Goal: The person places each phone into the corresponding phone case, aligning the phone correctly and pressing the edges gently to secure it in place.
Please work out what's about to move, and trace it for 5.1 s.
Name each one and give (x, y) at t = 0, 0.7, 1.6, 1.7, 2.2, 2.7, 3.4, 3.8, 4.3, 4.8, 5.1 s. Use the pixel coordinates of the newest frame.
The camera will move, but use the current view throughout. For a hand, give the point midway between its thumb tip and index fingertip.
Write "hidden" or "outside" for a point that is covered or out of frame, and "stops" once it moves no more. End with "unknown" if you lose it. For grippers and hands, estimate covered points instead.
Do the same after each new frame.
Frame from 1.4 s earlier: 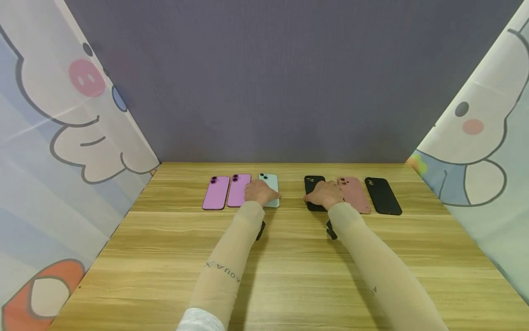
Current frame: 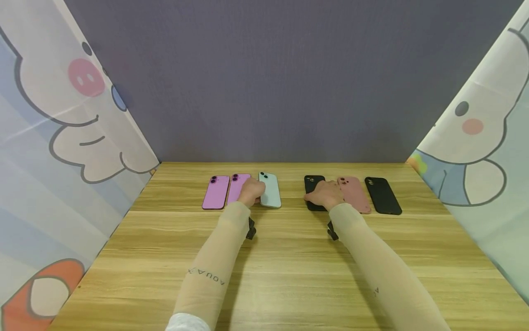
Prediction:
black phone case: (317, 193) (317, 193) (313, 189) (312, 189) (310, 187) (307, 186) (304, 184) (302, 184) (299, 183) stops
right hand: (312, 198) (313, 201) (310, 199) (310, 199) (308, 198) (306, 195) (303, 189) (301, 190) (298, 191) stops

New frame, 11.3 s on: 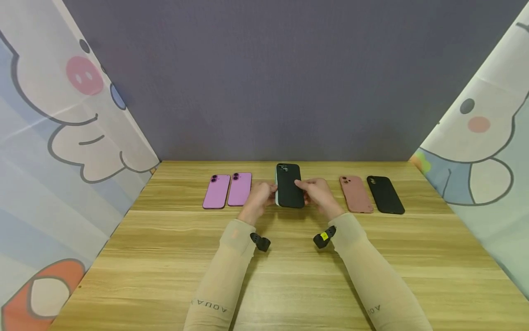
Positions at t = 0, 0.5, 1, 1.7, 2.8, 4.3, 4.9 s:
left hand: (277, 189) (277, 188) (277, 188) (283, 186) (280, 184) (278, 181) (272, 177)
right hand: (296, 184) (296, 185) (296, 185) (295, 186) (293, 188) (293, 197) (293, 200)

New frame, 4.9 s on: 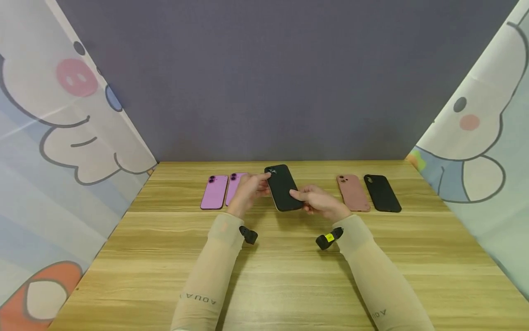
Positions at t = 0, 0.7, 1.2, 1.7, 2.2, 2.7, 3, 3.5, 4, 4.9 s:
left hand: (269, 177) (265, 176) stops
right hand: (290, 200) (291, 196) (294, 191) (291, 192) (294, 197) (299, 197) (301, 198) (303, 197) (300, 195) (299, 192)

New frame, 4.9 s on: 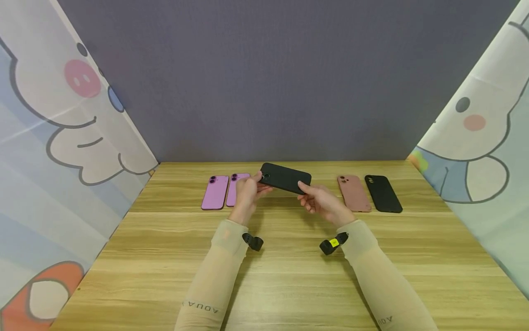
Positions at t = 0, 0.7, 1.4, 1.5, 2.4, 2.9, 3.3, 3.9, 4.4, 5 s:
black phone case: (285, 179) (289, 180) (288, 186) (288, 187) (287, 188) (287, 190) (285, 190) (284, 191) (281, 190) (285, 186)
right hand: (299, 192) (309, 179) (309, 185) (308, 186) (306, 184) (305, 185) (304, 186) (305, 189) (300, 193) (306, 191)

